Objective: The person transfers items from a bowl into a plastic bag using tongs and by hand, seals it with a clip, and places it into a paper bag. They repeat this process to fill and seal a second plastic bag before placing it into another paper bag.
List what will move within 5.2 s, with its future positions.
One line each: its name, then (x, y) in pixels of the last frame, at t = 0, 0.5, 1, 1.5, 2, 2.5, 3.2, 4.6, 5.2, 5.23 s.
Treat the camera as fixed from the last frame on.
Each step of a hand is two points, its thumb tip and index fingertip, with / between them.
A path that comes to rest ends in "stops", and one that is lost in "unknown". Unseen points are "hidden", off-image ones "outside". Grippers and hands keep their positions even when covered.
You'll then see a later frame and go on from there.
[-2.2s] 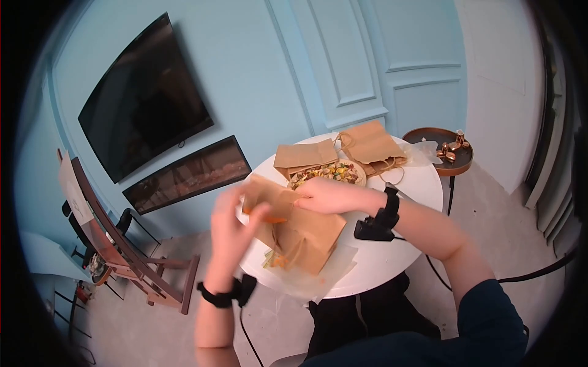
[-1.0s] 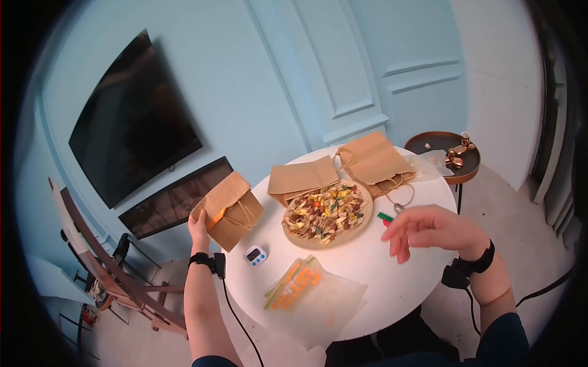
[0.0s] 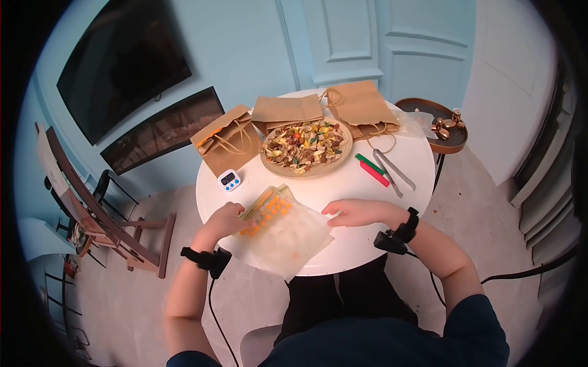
clear zip bag with orange dots: (285, 232) (282, 229) (302, 229) (313, 218) (306, 182) (314, 225) (333, 221) (336, 230) stops
metal tongs: (392, 171) (392, 171) (392, 171) (392, 171) (392, 171) (392, 171) (387, 168) (332, 126) stops
left hand: (254, 224)/(243, 211) (249, 225)/(242, 221) (264, 221)/(263, 215) (277, 233)/(277, 223) (251, 186)/(249, 180) (273, 211)/(274, 206) (293, 194)/(296, 192) (297, 187)/(300, 187) stops
right hand: (328, 222)/(327, 217) (326, 241)/(324, 230) (319, 215)/(295, 189) (355, 209)/(361, 210) (392, 161)/(390, 155) (380, 166)/(381, 161) (387, 170)/(397, 167) (343, 114)/(334, 119) (331, 128)/(331, 122) (331, 129)/(331, 123)

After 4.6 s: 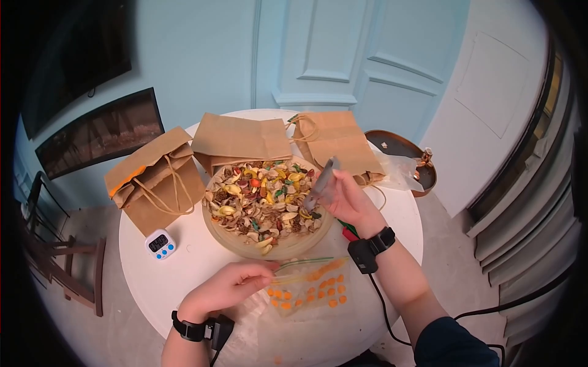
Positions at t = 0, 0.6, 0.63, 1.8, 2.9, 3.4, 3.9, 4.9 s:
metal tongs: (320, 186) (320, 183) (320, 183) (321, 192) (318, 216) (316, 199) (313, 196) (310, 198)
right hand: (335, 167)/(318, 170) (315, 186)/(314, 176) (315, 187)/(314, 176) (317, 191)/(319, 180) (319, 227)/(312, 209) (307, 208)/(310, 189) (304, 204)/(309, 188) (302, 204)/(303, 191)

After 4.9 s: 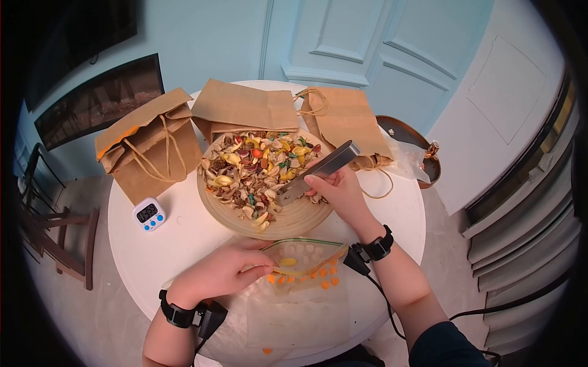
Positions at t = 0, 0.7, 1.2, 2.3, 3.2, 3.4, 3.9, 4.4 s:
metal tongs: (319, 172) (316, 175) (316, 173) (354, 137) (327, 185) (310, 197) (279, 203) (250, 202)
left hand: (269, 271)/(271, 269) (270, 272)/(271, 268) (268, 272)/(271, 268) (267, 273)/(272, 266) (251, 245)/(250, 220) (247, 236)/(248, 209) (227, 220)/(244, 203) (196, 200)/(227, 202)
right hand: (307, 179)/(309, 166) (306, 183)/(305, 164) (308, 180)/(306, 167) (338, 133)/(337, 129) (340, 143)/(316, 178) (322, 158)/(292, 195) (324, 151)/(288, 158) (414, 137)/(337, 107)

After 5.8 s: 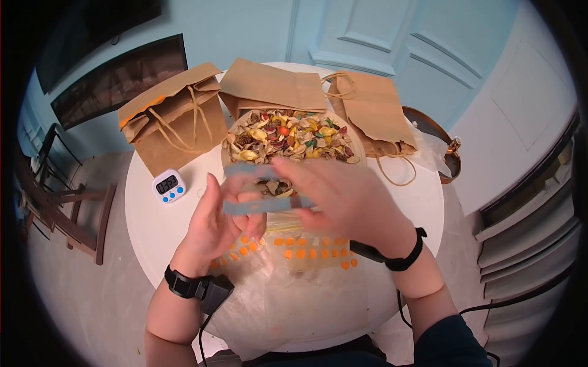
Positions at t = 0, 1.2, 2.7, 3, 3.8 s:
metal tongs: (280, 188) (346, 166) (346, 165) (351, 158) (347, 173)
left hand: (224, 173)/(270, 180) (287, 253)/(294, 223) (278, 234)/(278, 231) (274, 233)/(277, 231) (280, 239)/(283, 238)
right hand: (305, 201)/(285, 161) (350, 173)/(354, 165) (346, 172)/(352, 163) (355, 166)/(360, 157) (353, 179)/(357, 165)

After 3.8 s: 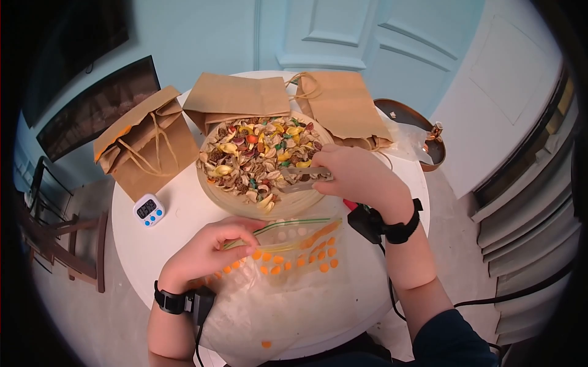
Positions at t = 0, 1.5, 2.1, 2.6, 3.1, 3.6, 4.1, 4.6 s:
metal tongs: (314, 177) (307, 166) (344, 210) (334, 167) (319, 165) (314, 165) (335, 168) (323, 197)
right hand: (321, 183)/(324, 167) (310, 174)/(308, 158) (353, 217)/(346, 199) (342, 174)/(340, 162) (325, 175)/(321, 158) (321, 174)/(320, 161) (339, 181)/(337, 169) (320, 195)/(319, 190)

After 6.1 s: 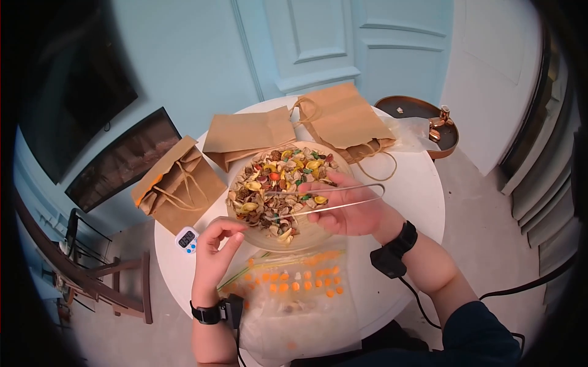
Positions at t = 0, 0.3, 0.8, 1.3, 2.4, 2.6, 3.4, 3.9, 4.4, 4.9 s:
clear zip bag with orange dots: (301, 296) (301, 296) (301, 296) (301, 296) (315, 290) (314, 290) (325, 297) stops
metal tongs: (326, 198) (337, 196) (334, 177) (344, 176) (354, 162) (352, 163) (343, 159) (335, 167) (338, 173) (342, 159)
left hand: (247, 240)/(247, 233) (274, 241)/(276, 224) (308, 214)/(305, 211) (304, 217)/(308, 208) (277, 259)/(272, 254) (273, 261)/(269, 258) (282, 274)/(285, 274) stops
right hand: (327, 176)/(298, 185) (332, 181)/(303, 179) (338, 181)/(302, 184) (318, 198)/(305, 186) (345, 155)/(336, 164) (343, 158)/(335, 162) (332, 188)/(336, 157) (329, 194)/(330, 170) (321, 207)/(313, 182) (330, 191)/(333, 169)

